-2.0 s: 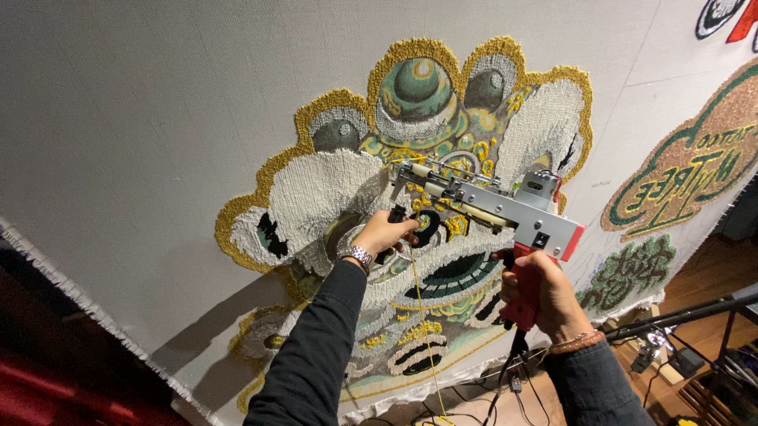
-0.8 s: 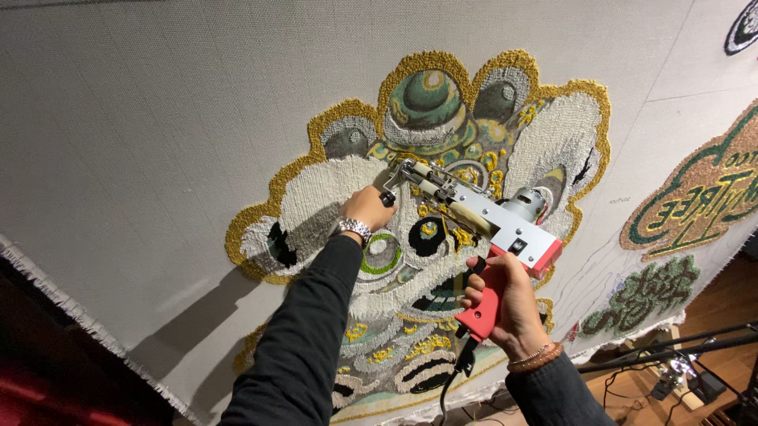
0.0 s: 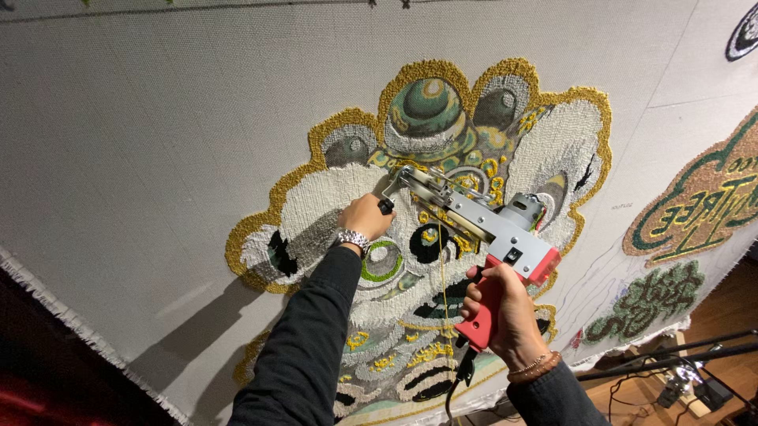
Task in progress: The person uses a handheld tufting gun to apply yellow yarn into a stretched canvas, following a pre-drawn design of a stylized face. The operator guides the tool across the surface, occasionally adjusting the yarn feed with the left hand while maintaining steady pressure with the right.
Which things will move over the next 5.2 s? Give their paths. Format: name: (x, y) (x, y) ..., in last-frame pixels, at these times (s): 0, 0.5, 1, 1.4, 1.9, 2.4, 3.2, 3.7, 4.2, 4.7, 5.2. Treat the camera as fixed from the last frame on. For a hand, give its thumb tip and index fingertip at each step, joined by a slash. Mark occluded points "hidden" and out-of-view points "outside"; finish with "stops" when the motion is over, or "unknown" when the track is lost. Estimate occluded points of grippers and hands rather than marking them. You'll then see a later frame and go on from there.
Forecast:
red and silver tufting gun: (487, 225) (486, 231) (488, 237) (498, 250) (538, 272) (546, 277) (535, 274) (530, 273) (507, 254) (491, 245) (487, 243)
yellow yarn strand: (444, 284) (453, 272) (443, 285) (436, 296) (468, 316) (457, 329) (448, 334) (443, 338) (434, 320) (446, 306) (444, 293)
left hand: (396, 214)/(384, 220) (392, 217)/(379, 218) (389, 214)/(380, 218) (411, 240)/(402, 251) (467, 266)/(469, 256) (464, 272)/(462, 275) (451, 273)/(452, 278) (448, 272)/(447, 277) (427, 245)/(420, 244) (396, 237)/(388, 234) (395, 229)/(387, 228)
right hand: (488, 270)/(473, 275) (487, 272)/(472, 278) (493, 276)/(472, 280) (513, 296)/(486, 294) (563, 344)/(532, 328) (564, 347)/(535, 328) (552, 338)/(523, 323) (547, 336)/(518, 320) (501, 305)/(485, 296) (479, 292)/(472, 289) (477, 288)/(469, 288)

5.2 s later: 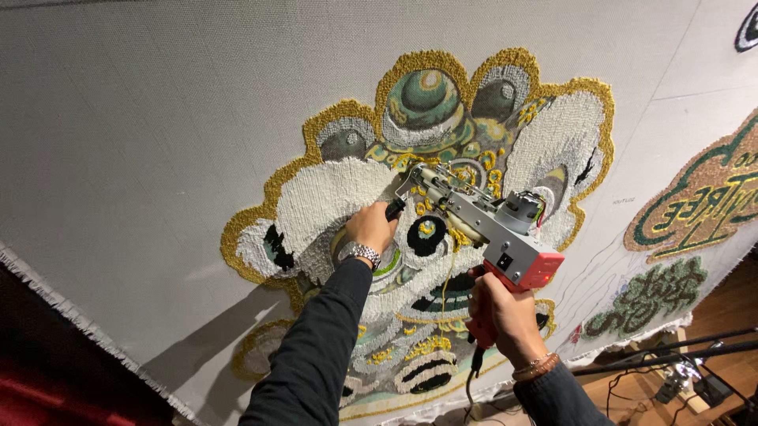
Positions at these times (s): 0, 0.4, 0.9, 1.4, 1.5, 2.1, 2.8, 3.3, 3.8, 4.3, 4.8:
red and silver tufting gun: (491, 230) (488, 227) (483, 227) (480, 228) (478, 227) (485, 223) (488, 218) (491, 223) (498, 221) (564, 217) (510, 251)
yellow yarn strand: (447, 282) hidden hidden hidden hidden (411, 244) (406, 276) (422, 286) (440, 297) (460, 309) (437, 385)
left hand: (397, 216)/(389, 215) (394, 216)/(389, 215) (393, 215)/(387, 215) (395, 216)/(390, 209) (396, 212)/(389, 208) (394, 217)/(387, 207) (397, 209)/(393, 209) (397, 215)/(390, 218) (406, 216)/(394, 215) (472, 229)/(478, 243) (423, 272)/(428, 266)
right hand: (481, 275)/(474, 275) (482, 277)/(477, 278) (485, 279)/(483, 278) (495, 277)/(496, 263) (497, 278)/(506, 270) (517, 272)/(512, 241) (544, 247)/(533, 211) (544, 247)/(530, 210) (556, 233)/(528, 193) (611, 269)/(611, 233) (576, 279)/(539, 247)

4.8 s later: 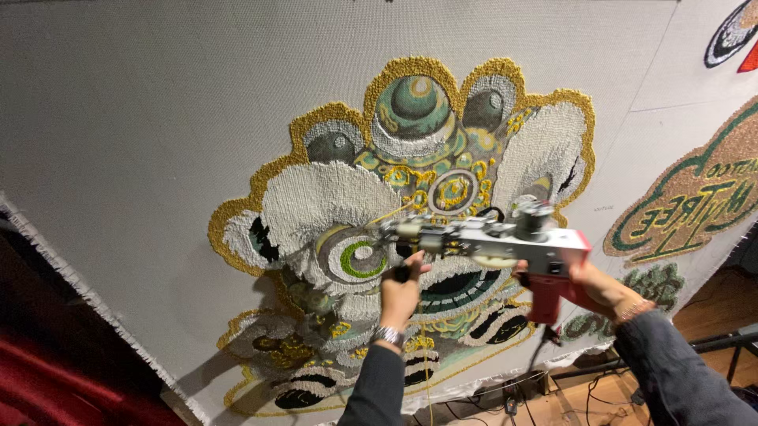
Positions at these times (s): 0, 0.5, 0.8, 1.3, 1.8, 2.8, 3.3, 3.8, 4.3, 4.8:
red and silver tufting gun: (503, 246) (424, 280) (414, 283) (405, 289) (398, 294) (400, 296) (404, 300) (411, 299) (470, 294) (521, 301)
yellow yarn strand: (426, 373) (368, 383) (375, 413) (363, 392) (359, 390) (360, 394) (361, 390) (364, 396) (390, 422) (436, 373)
left hand: (418, 263)/(423, 258) (361, 302)/(366, 303) (353, 307)/(362, 308) (346, 312)/(358, 312) (337, 318)/(351, 318) (342, 320)/(356, 318) (342, 324)/(350, 321) (345, 323)/(353, 321) (394, 306)/(399, 307) (434, 317)/(437, 314)
right hand: (565, 274)/(531, 243) (415, 212)/(408, 184) (400, 208)/(391, 176) (393, 184)/(398, 182) (400, 184)/(406, 185) (419, 213)/(423, 199) (414, 210)/(419, 171) (420, 224)/(423, 210) (501, 318)/(498, 332) (556, 328)/(550, 346)

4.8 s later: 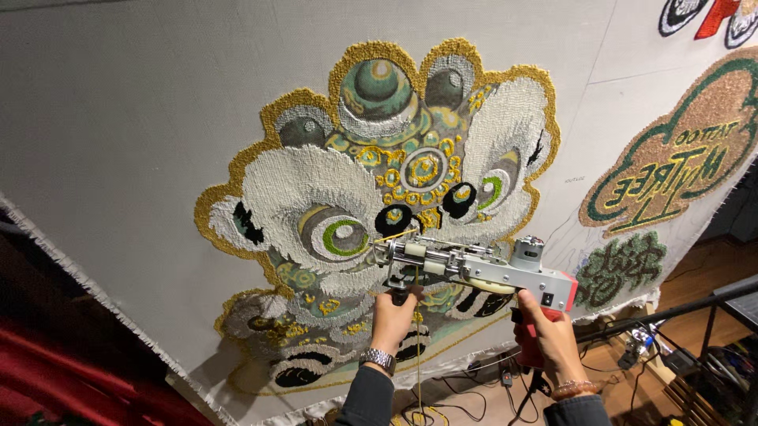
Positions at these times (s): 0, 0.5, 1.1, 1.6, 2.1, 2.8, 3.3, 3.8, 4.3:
red and silver tufting gun: (494, 272) (517, 275) (516, 267) (499, 209) (495, 209) (493, 205) (489, 198) (457, 190) (459, 176)
yellow yarn strand: (418, 343) (438, 353) (430, 350) (420, 301) (412, 298) (410, 293) (409, 294) (411, 282) (409, 273)
left hand: (414, 292)/(419, 290) (437, 294)/(437, 294) (432, 283)/(432, 281) (422, 226)/(420, 231) (418, 220)/(410, 230) (416, 217)/(409, 228) (413, 214)/(408, 222) (391, 200)/(382, 211) (381, 192)/(370, 192)
right hand: (525, 295)/(523, 312) (547, 298)/(542, 312) (548, 301)/(530, 307) (518, 254)/(512, 253) (507, 252)/(508, 254) (502, 248)/(505, 252) (498, 239)/(499, 239) (495, 207)/(492, 180) (501, 183)/(488, 155)

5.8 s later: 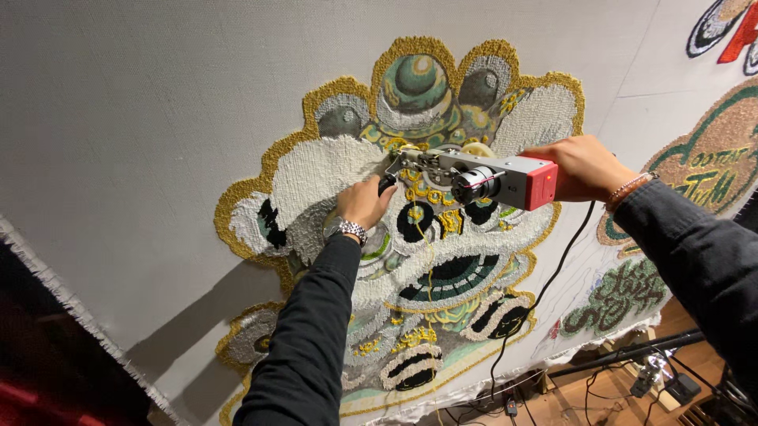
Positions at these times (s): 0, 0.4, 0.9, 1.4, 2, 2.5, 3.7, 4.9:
red and silver tufting gun: (486, 175) (488, 175) (487, 178) (483, 178) (482, 181) (482, 186) (477, 190) (475, 205)
yellow yarn strand: (430, 278) (417, 272) (417, 265) (422, 271) (432, 273) (431, 275) (442, 272) (446, 247)
left hand: (396, 188)/(378, 193) (395, 187)/(377, 192) (394, 187)/(377, 194) (391, 190)/(373, 197) (389, 190)/(370, 197) (387, 191)/(368, 197) (383, 192)/(366, 197) (385, 203)/(368, 209)
right hand: (532, 188)/(523, 158) (530, 189)/(522, 164) (530, 197)/(523, 170) (524, 197)/(519, 175) (517, 207)/(519, 191) (511, 215)/(525, 206) (501, 223)/(506, 204) (490, 241)/(490, 219)

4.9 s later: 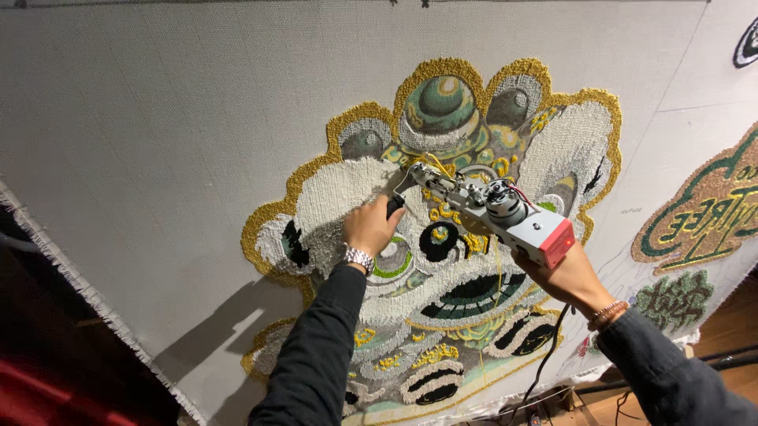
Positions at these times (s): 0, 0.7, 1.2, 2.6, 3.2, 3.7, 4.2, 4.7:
red and silver tufting gun: (497, 213) (559, 232) (559, 232) (512, 204) (510, 200) (508, 199) (502, 202) (498, 205)
yellow yarn strand: (467, 254) (461, 311) (464, 321) (443, 305) (465, 295) (444, 304) (436, 256) (457, 294)
left hand: (404, 209)/(387, 214) (472, 243)/(476, 247) (470, 249)/(475, 251) (421, 224)/(410, 220) (417, 222)/(405, 217) (416, 222)/(404, 217) (406, 218)/(393, 217) (400, 214)/(388, 215)
right hand: (513, 252)/(514, 229) (593, 283)/(581, 285) (589, 279)/(583, 283) (565, 222)/(555, 189) (564, 223)/(555, 199) (555, 228)/(548, 200) (537, 235)/(550, 220) (527, 241)/(533, 222)

